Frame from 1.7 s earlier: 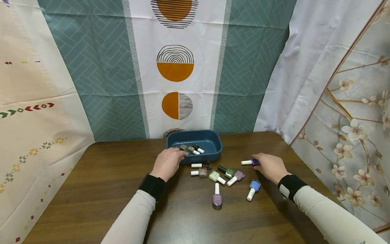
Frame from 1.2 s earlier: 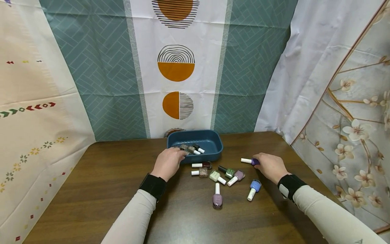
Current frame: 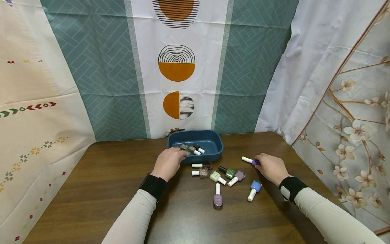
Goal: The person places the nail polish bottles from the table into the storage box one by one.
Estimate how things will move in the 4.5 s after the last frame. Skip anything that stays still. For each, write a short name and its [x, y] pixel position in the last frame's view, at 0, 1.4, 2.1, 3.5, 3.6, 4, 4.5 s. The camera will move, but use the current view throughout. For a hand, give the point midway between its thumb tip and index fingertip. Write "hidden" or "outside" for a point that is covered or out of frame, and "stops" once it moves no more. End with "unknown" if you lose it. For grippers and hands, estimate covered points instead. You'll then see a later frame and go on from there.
dark purple nail polish bottle: [252, 161] [242, 154] [233, 149] [210, 141] [209, 141] [206, 143] [205, 144]
right hand: [254, 165] [245, 157] [236, 152] [212, 144] [211, 144] [208, 146] [208, 148]

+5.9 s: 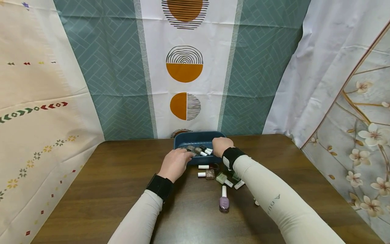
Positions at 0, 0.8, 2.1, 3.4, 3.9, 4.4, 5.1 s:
right hand: [215, 151] [214, 151] [210, 147] [222, 155] [230, 162] [237, 169] [246, 179]

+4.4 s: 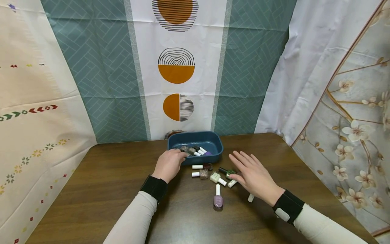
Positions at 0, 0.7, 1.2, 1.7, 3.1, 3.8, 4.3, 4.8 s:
light blue nail polish bottle: [252, 197] [252, 197] [252, 197] [252, 197] [255, 191] [254, 189] [252, 184] [246, 177]
right hand: [229, 167] [238, 177] [241, 182] [242, 188] [246, 191] [245, 189] [243, 185] [238, 177]

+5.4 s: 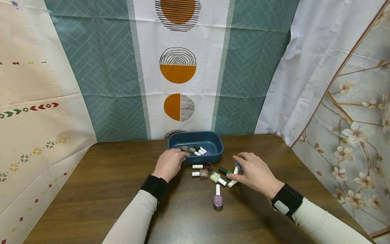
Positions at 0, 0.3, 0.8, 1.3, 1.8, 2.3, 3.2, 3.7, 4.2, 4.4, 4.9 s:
light blue nail polish bottle: [237, 167] [234, 163] [227, 157] [221, 147] [216, 144] [211, 145] hidden hidden hidden hidden hidden
right hand: [230, 167] [226, 164] [221, 156] [215, 148] [208, 145] [204, 145] [203, 149] stops

